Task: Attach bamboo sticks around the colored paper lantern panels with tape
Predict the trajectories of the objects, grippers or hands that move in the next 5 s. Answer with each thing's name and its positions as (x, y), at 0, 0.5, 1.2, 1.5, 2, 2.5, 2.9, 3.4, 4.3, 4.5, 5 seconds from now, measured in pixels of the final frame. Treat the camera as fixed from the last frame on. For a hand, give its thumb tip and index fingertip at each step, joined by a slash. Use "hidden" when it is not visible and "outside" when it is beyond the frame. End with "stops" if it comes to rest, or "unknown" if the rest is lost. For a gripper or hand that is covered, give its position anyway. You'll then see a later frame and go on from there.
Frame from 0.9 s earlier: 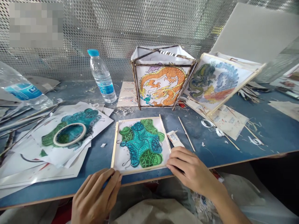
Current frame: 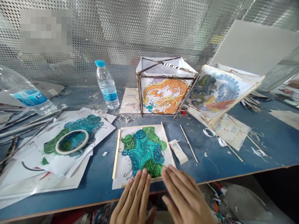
teal starfish panel with bamboo edging: (143, 152) (143, 152) (143, 152) (143, 152) (146, 162) (167, 149) (175, 133) (177, 136) (185, 134) (175, 145) (166, 158)
short thin bamboo stick: (155, 179) (149, 180) (148, 180) (148, 181) (149, 195) (180, 167) hidden hidden hidden hidden hidden
wide flat bamboo strip: (116, 154) (116, 154) (116, 154) (116, 154) (117, 163) (147, 157) (171, 138) (173, 135) (176, 128) (168, 144) (148, 173)
left hand: (152, 199)/(150, 178) (150, 201)/(150, 178) (136, 193)/(143, 181) (136, 193)/(142, 182) (107, 190)/(109, 172) (135, 159)/(148, 156) (164, 142)/(177, 138) (176, 140)/(189, 139) unknown
right hand: (168, 191)/(162, 173) (161, 190)/(154, 174) (160, 187)/(154, 177) (162, 188)/(155, 178) (163, 189)/(160, 190) (203, 164)/(201, 163) (202, 148)/(196, 146) (200, 142)/(196, 146) (221, 142)/(217, 142) (205, 172)/(199, 169) (171, 187)/(166, 194)

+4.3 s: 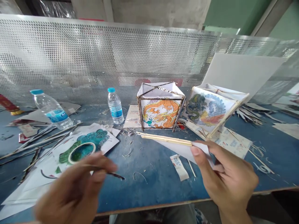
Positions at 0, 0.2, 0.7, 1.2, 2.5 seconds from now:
teal starfish panel with bamboo edging: (175, 145) (167, 154) (163, 170) (163, 168) (162, 166)
wide flat bamboo strip: (166, 140) (160, 153) (146, 183) (138, 176) (135, 177)
right hand: (197, 150)/(191, 149) (187, 176)/(178, 170) (165, 197)/(160, 202) (145, 207)/(142, 205) (141, 146)/(144, 150)

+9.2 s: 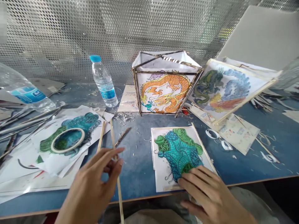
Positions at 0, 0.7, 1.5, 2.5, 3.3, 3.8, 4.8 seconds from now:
teal starfish panel with bamboo edging: (179, 156) (181, 159) (181, 159) (181, 159) (182, 160) (187, 169) (199, 153)
short thin bamboo stick: (188, 190) (190, 186) (190, 186) (190, 186) (190, 187) (195, 204) (183, 202)
long pale bamboo stick: (117, 171) (155, 167) (153, 153) (153, 151) (153, 155) (156, 169) (154, 138)
left hand: (123, 162)/(125, 149) (153, 179)/(159, 163) (155, 171)/(160, 160) (155, 176)/(159, 156) (152, 175)/(160, 157) (157, 174)/(162, 160) (154, 145)/(151, 150)
right hand: (187, 196)/(180, 185) (152, 127)/(154, 131) (150, 125)/(151, 127) (151, 129)/(152, 128) (165, 132)/(162, 128) (164, 135)/(160, 129) (185, 93)/(174, 75)

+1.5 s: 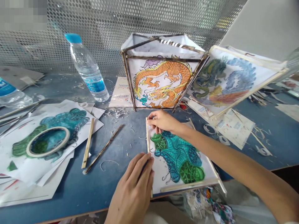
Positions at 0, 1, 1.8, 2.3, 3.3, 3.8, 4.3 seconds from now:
teal starfish panel with bamboo edging: (178, 157) (178, 157) (180, 159) (185, 168) (213, 168) (209, 116) (158, 154)
short thin bamboo stick: (188, 185) (188, 185) (188, 186) (193, 205) outside (228, 156) hidden
long pale bamboo stick: (149, 152) (149, 151) (149, 154) (152, 170) (148, 148) hidden (151, 186)
left hand: (151, 173)/(157, 160) (150, 177)/(155, 156) (148, 177)/(157, 157) (153, 176)/(158, 160) (149, 154)/(145, 160) (178, 72)/(178, 72) outside/(170, 202)
right hand: (145, 122)/(146, 123) (146, 126)/(147, 125) (161, 129)/(158, 125) (161, 132)/(156, 125) unknown

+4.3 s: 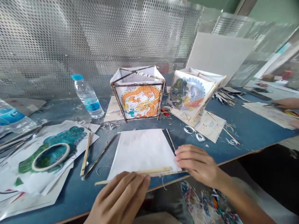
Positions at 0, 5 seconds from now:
teal starfish panel with bamboo edging: (143, 152) (122, 129)
long pale bamboo stick: (135, 174) (70, 124)
thin dark blade tool: (100, 156) (170, 113)
left hand: (133, 203)/(148, 183) (79, 140)/(78, 135)
right hand: (183, 164)/(179, 167) (161, 119)/(159, 124)

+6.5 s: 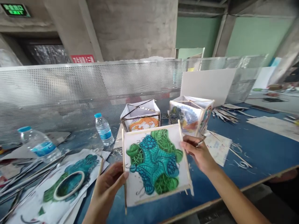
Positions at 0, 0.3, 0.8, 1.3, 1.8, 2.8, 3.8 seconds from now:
teal starfish panel with bamboo edging: (154, 163) (147, 182) (140, 188) stops
short thin bamboo stick: (162, 195) (152, 216) hidden hidden hidden hidden hidden
long pale bamboo stick: (124, 169) (119, 189) (114, 190) stops
thin dark blade tool: (201, 142) (173, 160) (101, 166) (81, 156) (76, 145) hidden hidden
loose sheet with teal and green painting: (74, 176) (74, 176) (74, 176) (71, 176) (75, 153) (175, 148) (128, 162)
white tape roll: (69, 185) (69, 185) (67, 186) (67, 188) (72, 176) hidden (72, 171)
left hand: (128, 173)/(129, 165) (102, 188)/(101, 175) (101, 173)/(98, 176) (91, 176)/(94, 181) (87, 175)/(88, 181) (120, 128)/(120, 113) (131, 142)/(139, 136)
right hand: (180, 143)/(183, 149) (164, 162)/(172, 169) (104, 170)/(109, 168) (90, 160)/(95, 156) (90, 141)/(88, 142) (190, 113)/(192, 116) (153, 128)/(155, 127)

